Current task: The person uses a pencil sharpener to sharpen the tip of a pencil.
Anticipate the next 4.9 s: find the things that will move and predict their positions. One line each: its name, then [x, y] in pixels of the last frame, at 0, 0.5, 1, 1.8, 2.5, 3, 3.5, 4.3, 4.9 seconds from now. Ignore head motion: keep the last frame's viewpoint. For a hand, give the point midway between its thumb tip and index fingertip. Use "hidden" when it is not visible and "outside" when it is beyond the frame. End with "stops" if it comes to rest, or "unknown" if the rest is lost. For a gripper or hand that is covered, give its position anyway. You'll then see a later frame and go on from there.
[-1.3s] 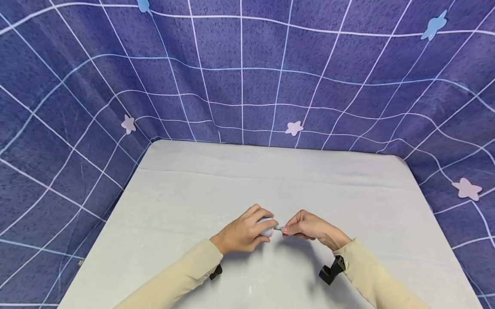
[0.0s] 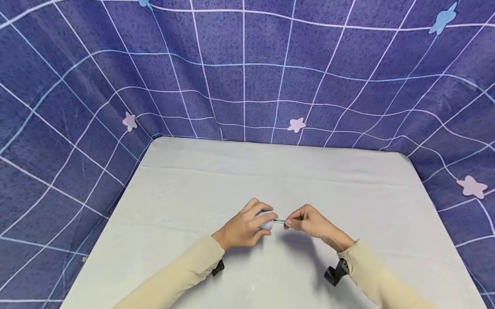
pink and blue pencil sharpener: [265, 221] [268, 221] [265, 210] [271, 225] [266, 211] [268, 219] [270, 223] [266, 216] [271, 223]
teal pencil: [292, 223] [294, 223] [294, 209] [299, 229] [296, 211] [296, 219] [298, 224] [296, 219] [298, 226]
left hand: [270, 225] [272, 222] [271, 211] [275, 228] [274, 213] [273, 221] [275, 226] [273, 219] [275, 228]
right hand: [280, 225] [281, 224] [286, 208] [288, 230] [288, 211] [284, 223] [286, 227] [283, 217] [283, 229]

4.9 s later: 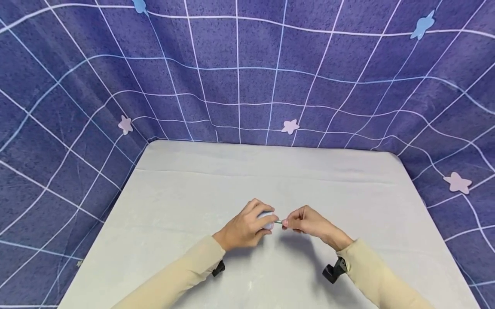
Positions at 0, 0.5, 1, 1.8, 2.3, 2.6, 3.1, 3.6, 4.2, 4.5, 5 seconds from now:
pink and blue pencil sharpener: [266, 221] [257, 209] [263, 224] [258, 211] [259, 218] [264, 227] [259, 210] [259, 216] [264, 221] [258, 210] [262, 221]
teal pencil: [292, 224] [287, 211] [290, 222] [287, 213] [288, 218] [292, 232] [288, 212] [288, 217] [292, 223] [288, 212] [290, 221]
left hand: [270, 226] [265, 209] [269, 226] [265, 213] [265, 221] [267, 231] [266, 213] [266, 218] [268, 225] [266, 212] [267, 222]
right hand: [278, 227] [280, 209] [277, 225] [280, 213] [275, 221] [276, 234] [280, 213] [276, 218] [278, 226] [278, 213] [277, 223]

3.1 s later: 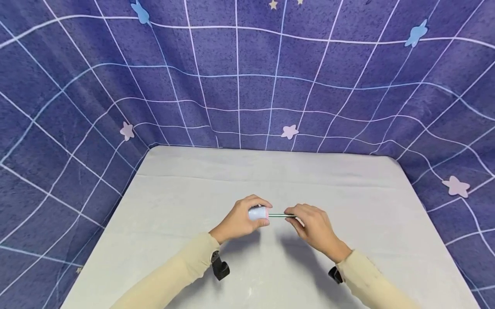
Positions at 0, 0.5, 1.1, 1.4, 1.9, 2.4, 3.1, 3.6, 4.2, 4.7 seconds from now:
pink and blue pencil sharpener: [259, 214] [259, 219] [264, 224] [258, 213] [262, 225] [264, 223] [249, 207] [245, 200] [245, 207] [246, 214]
teal pencil: [288, 215] [287, 221] [291, 227] [288, 216] [290, 225] [293, 226] [302, 214] [310, 211] [306, 224] [303, 229]
left hand: [266, 216] [266, 222] [268, 229] [265, 216] [267, 226] [268, 228] [252, 211] [244, 200] [244, 207] [244, 211]
right hand: [279, 216] [276, 222] [278, 230] [278, 217] [277, 227] [280, 231] [296, 221] [301, 213] [299, 225] [298, 231]

